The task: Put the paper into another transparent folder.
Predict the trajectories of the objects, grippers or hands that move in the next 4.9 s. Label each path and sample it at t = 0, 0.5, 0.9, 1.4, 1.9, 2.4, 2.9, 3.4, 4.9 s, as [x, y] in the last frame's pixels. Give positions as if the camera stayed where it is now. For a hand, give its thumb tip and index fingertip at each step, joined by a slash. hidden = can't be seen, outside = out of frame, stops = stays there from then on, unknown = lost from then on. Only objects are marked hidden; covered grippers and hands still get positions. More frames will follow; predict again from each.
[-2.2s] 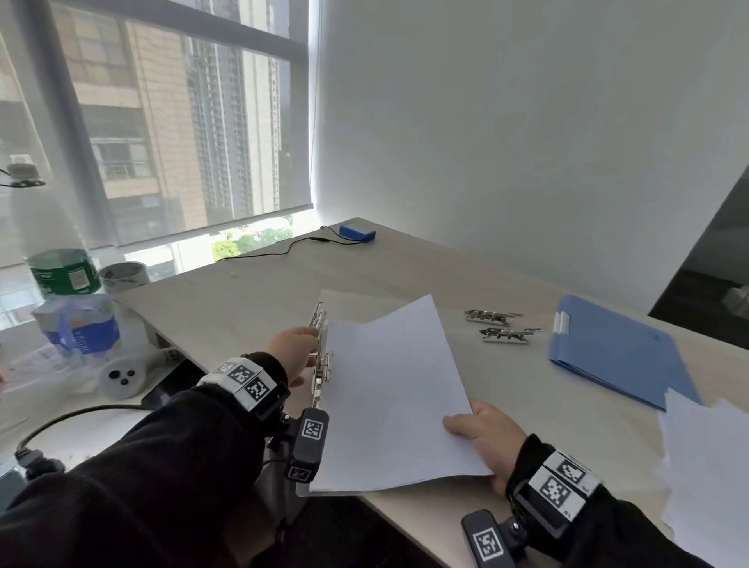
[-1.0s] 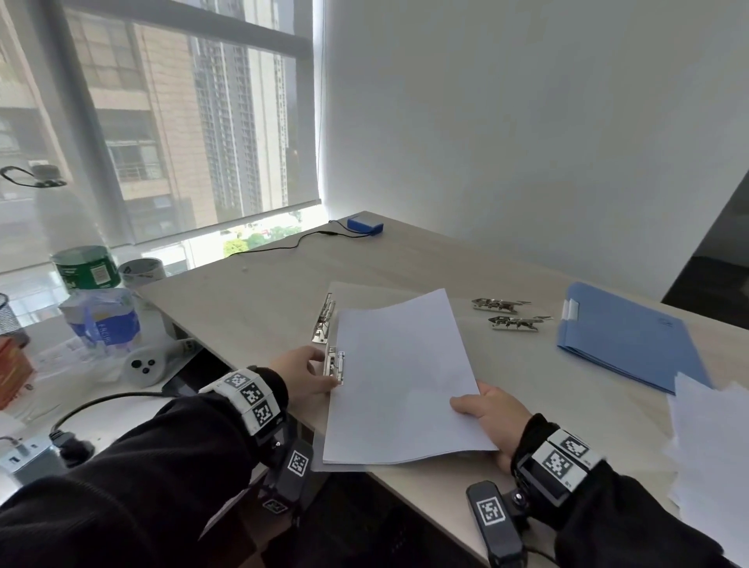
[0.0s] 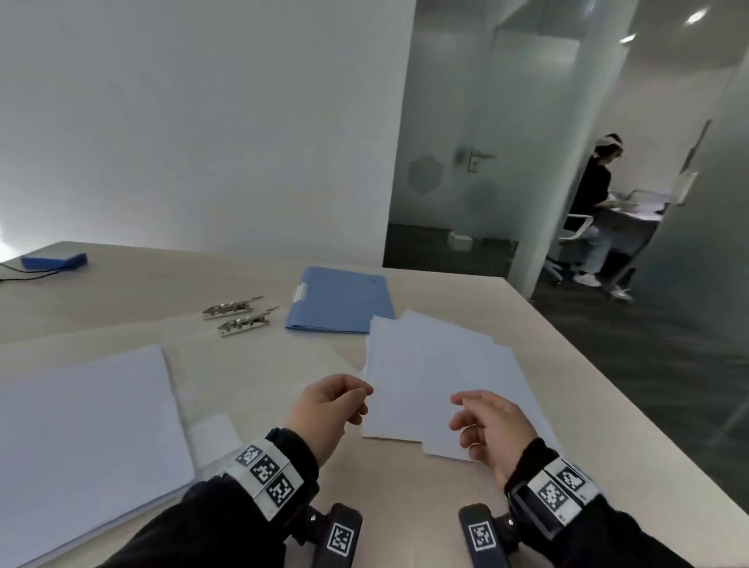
white paper stack: [445, 381] [445, 381] [443, 390] [443, 389] [441, 391] [457, 385] [477, 354] [477, 373] [262, 474]
left hand: [359, 394]/[372, 396] [412, 392]/[394, 362] [404, 376]/[381, 356] [400, 357]/[386, 342] [400, 342]/[387, 332] [432, 362]/[429, 348] [441, 364]/[440, 345] [326, 358]/[334, 353] [180, 459]/[172, 449]
right hand: [465, 405]/[451, 405] [540, 418]/[530, 404] [519, 412]/[508, 404] [517, 413]/[507, 408] [517, 415]/[504, 409] [517, 409]/[518, 379] [534, 408]/[525, 397] [524, 405]/[514, 398] [335, 421]/[333, 426]

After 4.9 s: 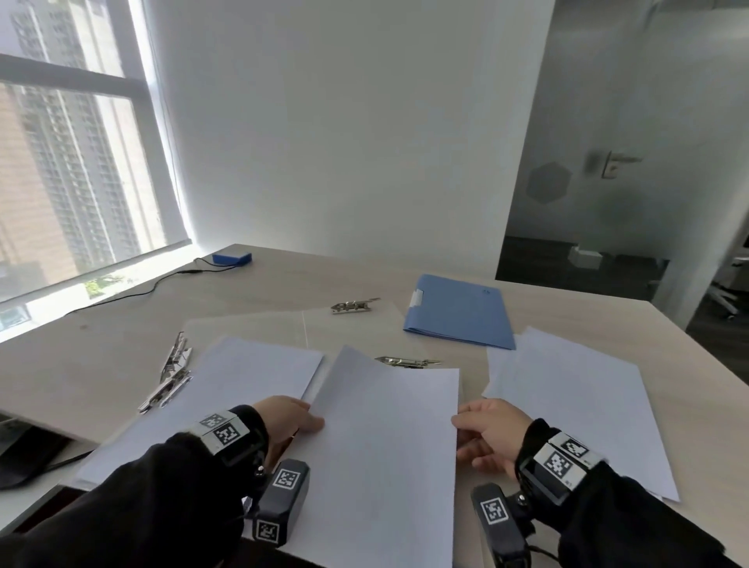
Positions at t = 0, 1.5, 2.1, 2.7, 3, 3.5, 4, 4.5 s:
white paper stack: [380, 457] [387, 458] [387, 445] [388, 444] [392, 445] stops
left hand: [322, 425]/[314, 416] [331, 387]/[328, 377] [330, 385]/[329, 375] [332, 382]/[330, 373] [331, 384]/[329, 374] [332, 389]/[327, 379] [336, 387]/[331, 378] [337, 386]/[334, 378]
right hand: [453, 422]/[450, 426] [447, 355]/[442, 357] [390, 356]/[378, 339] [389, 370]/[378, 357] [437, 364]/[430, 354] [474, 387]/[469, 385] [474, 415]/[468, 411] [455, 433]/[443, 440]

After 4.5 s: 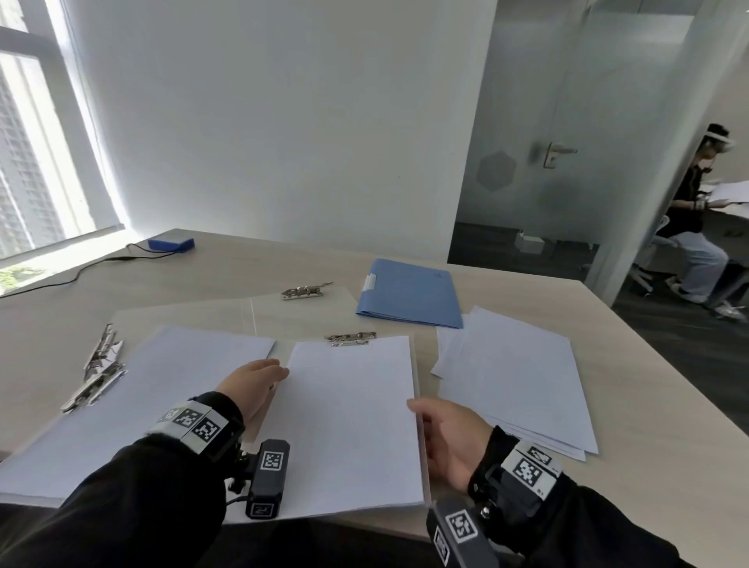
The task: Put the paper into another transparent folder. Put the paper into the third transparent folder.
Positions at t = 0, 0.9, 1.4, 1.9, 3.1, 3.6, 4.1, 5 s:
white paper stack: [152, 398] [322, 290] [433, 323] [432, 335] [393, 288] stops
white paper stack: [345, 422] [463, 324] [451, 396] hidden hidden hidden hidden hidden
transparent folder with metal clips: [255, 422] [386, 301] [434, 326] [433, 338] [394, 289] stops
white paper stack: [517, 377] [517, 377] [517, 377] [517, 377] [517, 377] [517, 377] [531, 371] [549, 387]
left hand: [286, 372]/[284, 364] [334, 337]/[343, 357] [347, 360]/[371, 317] [418, 349]/[415, 345] [402, 313]/[404, 309] [452, 354]/[445, 343] [460, 363]/[469, 356] [494, 380]/[492, 365]
right hand: [404, 409]/[392, 417] [511, 353]/[499, 330] [495, 356]/[480, 333] [493, 348]/[477, 333] [564, 359]/[548, 350] [601, 388]/[603, 371] [596, 389]/[593, 374] [624, 414]/[617, 400]

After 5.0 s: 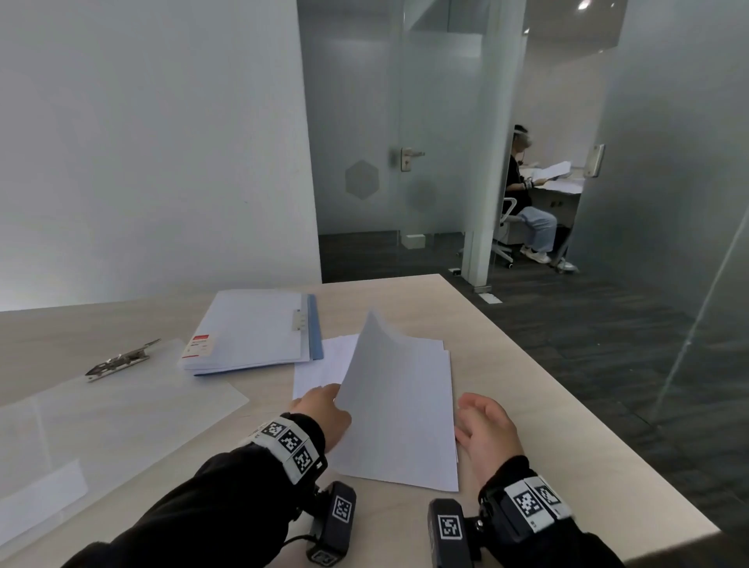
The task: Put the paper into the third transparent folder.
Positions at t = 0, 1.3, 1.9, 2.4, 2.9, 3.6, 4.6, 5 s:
white paper stack: [396, 408] [442, 432] [456, 385] [395, 405] [313, 389] [140, 414] outside outside
left hand: [343, 416]/[347, 396] [378, 427]/[388, 412] [379, 406]/[400, 384] [323, 437]/[328, 400] [256, 423]/[267, 387] [87, 433]/[108, 426] outside outside
right hand: [462, 414]/[455, 401] [522, 432]/[515, 420] [509, 412]/[529, 396] [442, 408]/[433, 393] [363, 391]/[362, 375] [256, 417]/[238, 421] outside outside

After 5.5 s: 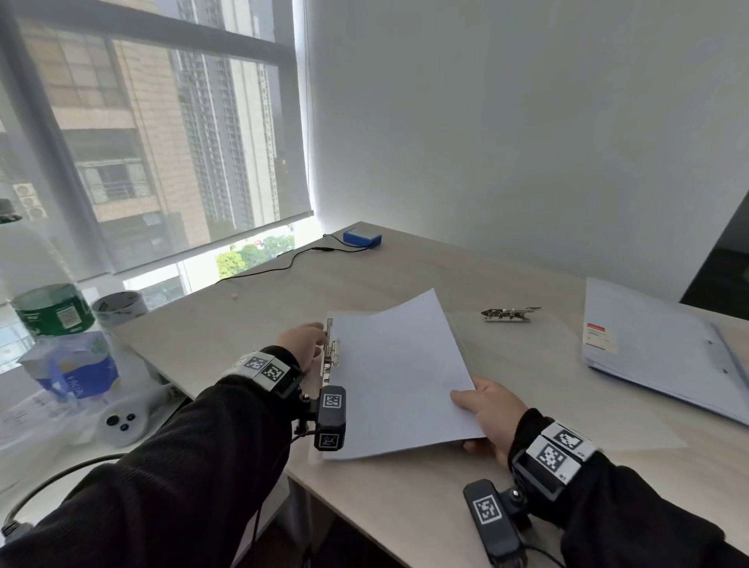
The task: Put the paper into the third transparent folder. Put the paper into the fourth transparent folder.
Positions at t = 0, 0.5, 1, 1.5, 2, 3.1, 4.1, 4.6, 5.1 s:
white paper stack: [396, 377] [399, 377] [401, 375] [402, 374] [372, 393] stops
transparent folder with metal clips: [486, 369] [485, 370] [485, 369] [487, 370] [497, 426] stops
left hand: [321, 345]/[331, 328] [319, 349]/[330, 353] [326, 384]/[329, 369] [330, 380]/[321, 365] [329, 379]/[320, 363] outside outside outside outside
right hand: [451, 393]/[439, 387] [451, 391]/[442, 385] [453, 391]/[444, 388] [453, 391]/[449, 391] [502, 398]/[491, 396] outside outside outside outside

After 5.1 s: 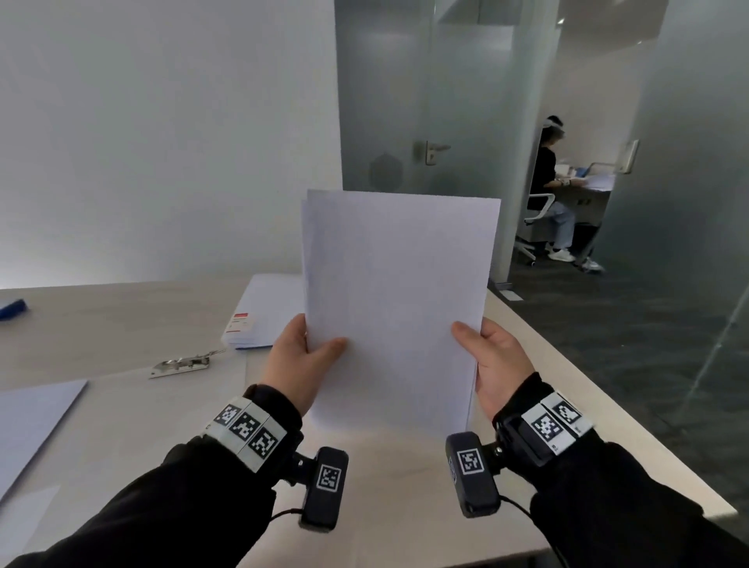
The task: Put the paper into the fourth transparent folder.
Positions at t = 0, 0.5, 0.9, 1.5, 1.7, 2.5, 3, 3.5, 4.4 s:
white paper stack: [396, 314] [397, 351] [361, 381] [202, 442] [152, 483] [160, 486] [162, 487] [164, 490] [139, 495]
left hand: [344, 338]/[335, 322] [341, 371]/[346, 350] [236, 384]/[242, 389] [111, 470]/[133, 460] [53, 512]/[80, 499] [74, 488]/[73, 486] [74, 457]/[82, 461] [69, 470]/[80, 457] [58, 473]/[82, 451]
right hand: [454, 328]/[444, 323] [434, 363]/[428, 361] [406, 370]/[392, 368] [251, 422]/[239, 425] [236, 422]/[230, 431] [245, 412]/[247, 406] [252, 399]/[248, 395] [249, 356]/[254, 359] [183, 390]/[181, 378]

